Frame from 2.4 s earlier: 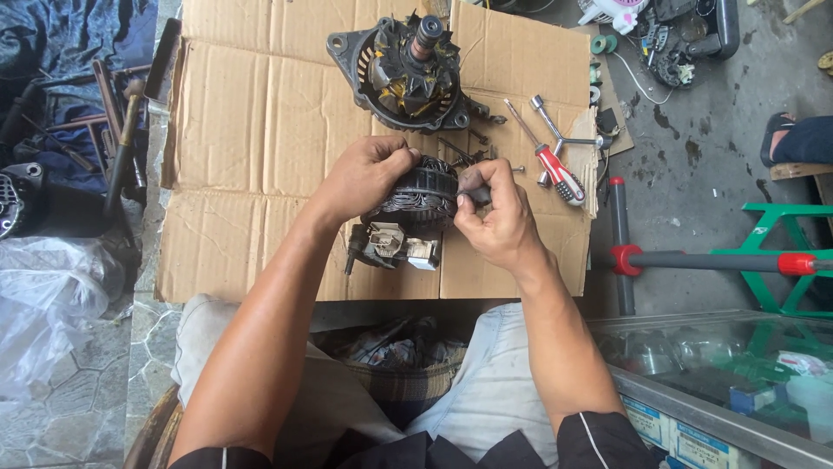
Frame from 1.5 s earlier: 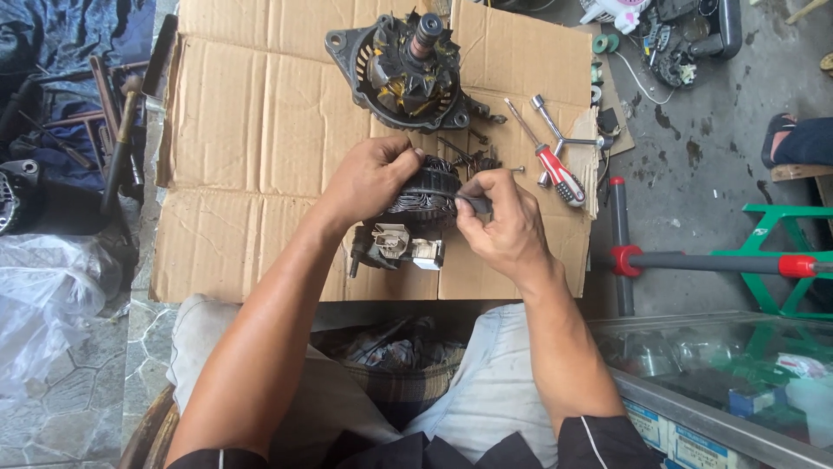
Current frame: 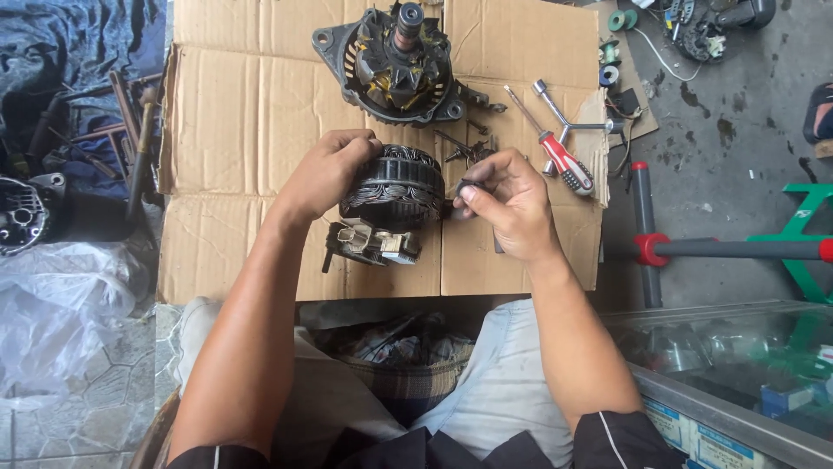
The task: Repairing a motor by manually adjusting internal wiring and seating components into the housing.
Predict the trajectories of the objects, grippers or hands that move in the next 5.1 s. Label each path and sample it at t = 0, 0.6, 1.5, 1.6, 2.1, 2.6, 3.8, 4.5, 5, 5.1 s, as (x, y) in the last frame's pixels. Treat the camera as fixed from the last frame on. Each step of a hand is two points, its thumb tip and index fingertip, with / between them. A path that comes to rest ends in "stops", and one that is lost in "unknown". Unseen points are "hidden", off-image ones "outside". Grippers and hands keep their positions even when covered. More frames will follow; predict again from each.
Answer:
small folded dark sandpaper: (467, 188) (463, 185) (442, 199) (444, 198) (444, 197) (446, 197) (452, 194) stops
left hand: (378, 148)/(378, 171) (381, 148)/(383, 170) (390, 198)/(383, 149) (381, 190)/(379, 145) (380, 186)/(373, 139) (382, 181)/(382, 140) (381, 166)/(383, 127) (386, 181)/(386, 134) (400, 195)/(390, 133) (418, 198)/(400, 137)
right hand: (463, 191)/(471, 176) (461, 187)/(457, 176) (430, 204)/(432, 191) (431, 203)/(433, 191) (432, 200)/(434, 189) (433, 201)/(435, 189) (436, 199)/(440, 187) stops

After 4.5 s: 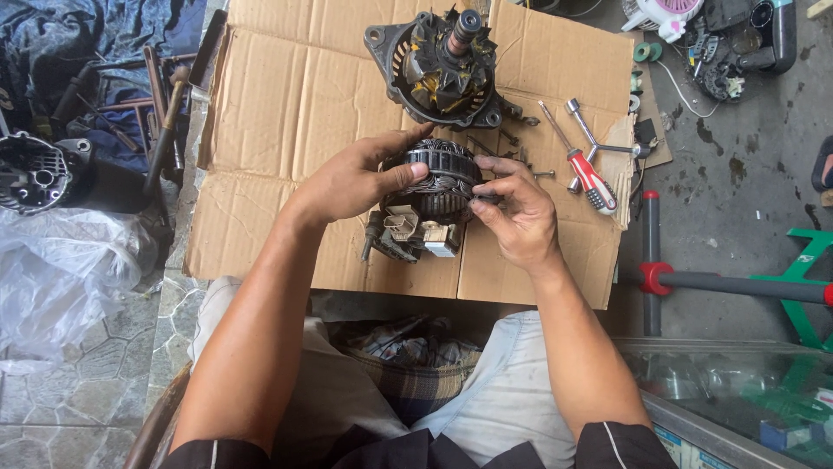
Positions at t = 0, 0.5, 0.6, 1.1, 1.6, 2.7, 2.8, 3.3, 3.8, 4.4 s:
left hand: (428, 178)/(430, 132) (443, 192)/(434, 132) (458, 197)/(443, 137) (436, 165)/(433, 131) (444, 191)/(435, 140) (410, 150)/(435, 132) (411, 149)/(435, 133) (425, 154)/(430, 154) (438, 153)/(426, 167) (442, 152)/(421, 168)
right hand: (471, 202)/(476, 191) (472, 201)/(477, 190) (472, 201)/(475, 189) (472, 201)/(475, 189) (472, 200)/(474, 189) (471, 203)/(475, 191) (472, 202)/(475, 190) (477, 201)/(477, 188) (489, 186)/(488, 178) (482, 188)/(480, 185)

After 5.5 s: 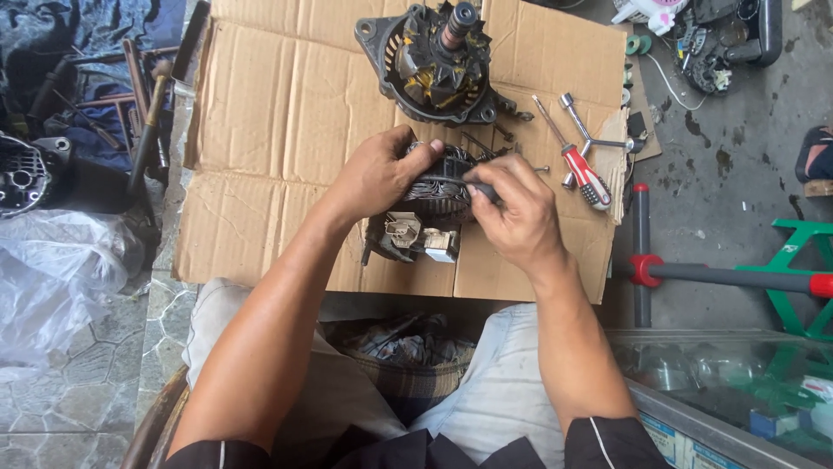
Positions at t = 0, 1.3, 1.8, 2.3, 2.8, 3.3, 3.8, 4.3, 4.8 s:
right hand: (474, 183)/(466, 176) (476, 184)/(468, 177) (479, 193)/(471, 184) (478, 184)/(473, 177) (480, 189)/(473, 182) (486, 190)/(482, 183) (480, 188)/(472, 181) (485, 187)/(478, 179) (475, 189)/(465, 183)

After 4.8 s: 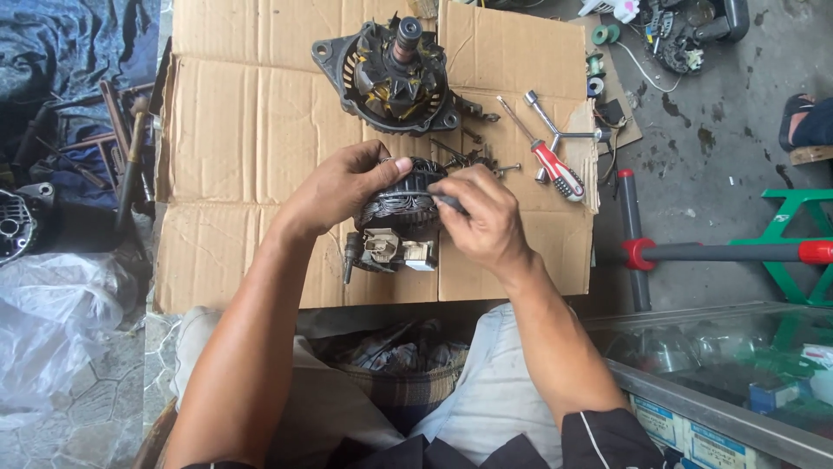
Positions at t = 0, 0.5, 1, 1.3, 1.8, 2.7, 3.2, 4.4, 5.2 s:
small folded dark sandpaper: (449, 202) (476, 188) (476, 180) (496, 198) (474, 210) (458, 197) (463, 196) (445, 189) (467, 211)
right hand: (441, 196)/(431, 191) (472, 190)/(470, 176) (474, 184)/(472, 171) (509, 171)/(516, 151) (469, 217)/(465, 207) (460, 200)/(455, 196) (464, 196)/(471, 203) (443, 200)/(438, 174) (449, 210)/(444, 185)

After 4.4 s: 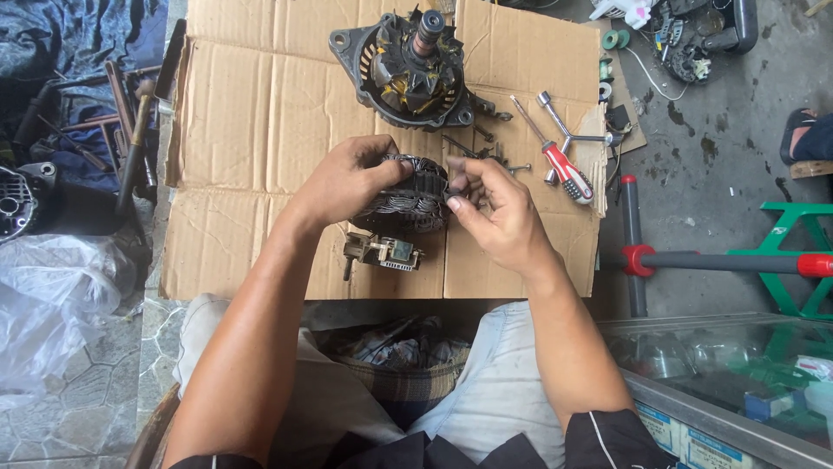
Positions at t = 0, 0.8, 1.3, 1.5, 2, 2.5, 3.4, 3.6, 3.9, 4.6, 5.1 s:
alternator stator ring with attached rectifier: (406, 197) (416, 200) (419, 201) (420, 200) (418, 202) (427, 200) stops
small folded dark sandpaper: (456, 186) (477, 209) (473, 211) (479, 207) (472, 210) (487, 208) (489, 208) (465, 207) (483, 205) (471, 204) (477, 203)
left hand: (407, 171)/(400, 179) (422, 176)/(401, 187) (424, 176)/(417, 181) (429, 176)/(419, 183) (436, 175)/(422, 183) (432, 167)/(419, 175) (438, 174)/(426, 184) stops
right hand: (454, 198)/(450, 171) (459, 208)/(455, 183) (459, 203)/(451, 188) (467, 200)/(467, 195) (457, 201)/(462, 199) (476, 203)/(479, 198) (475, 203)/(479, 197) (452, 202)/(455, 197) (472, 198)/(473, 189) (458, 200)/(457, 193) (464, 201)/(465, 191)

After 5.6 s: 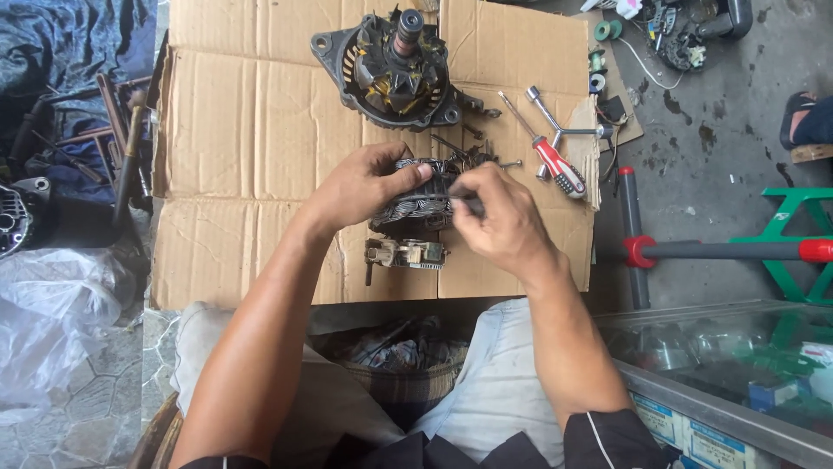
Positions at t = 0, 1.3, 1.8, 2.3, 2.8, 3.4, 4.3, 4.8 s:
small folded dark sandpaper: (470, 205) (485, 201) (467, 201) (486, 200) (477, 200) (448, 200) (482, 197) (469, 198)
right hand: (458, 200)/(456, 190) (470, 197)/(472, 186) (452, 193)/(453, 184) (474, 197)/(475, 186) (462, 193)/(463, 185) (438, 190)/(430, 183) (468, 196)/(466, 179) (454, 195)/(453, 186)

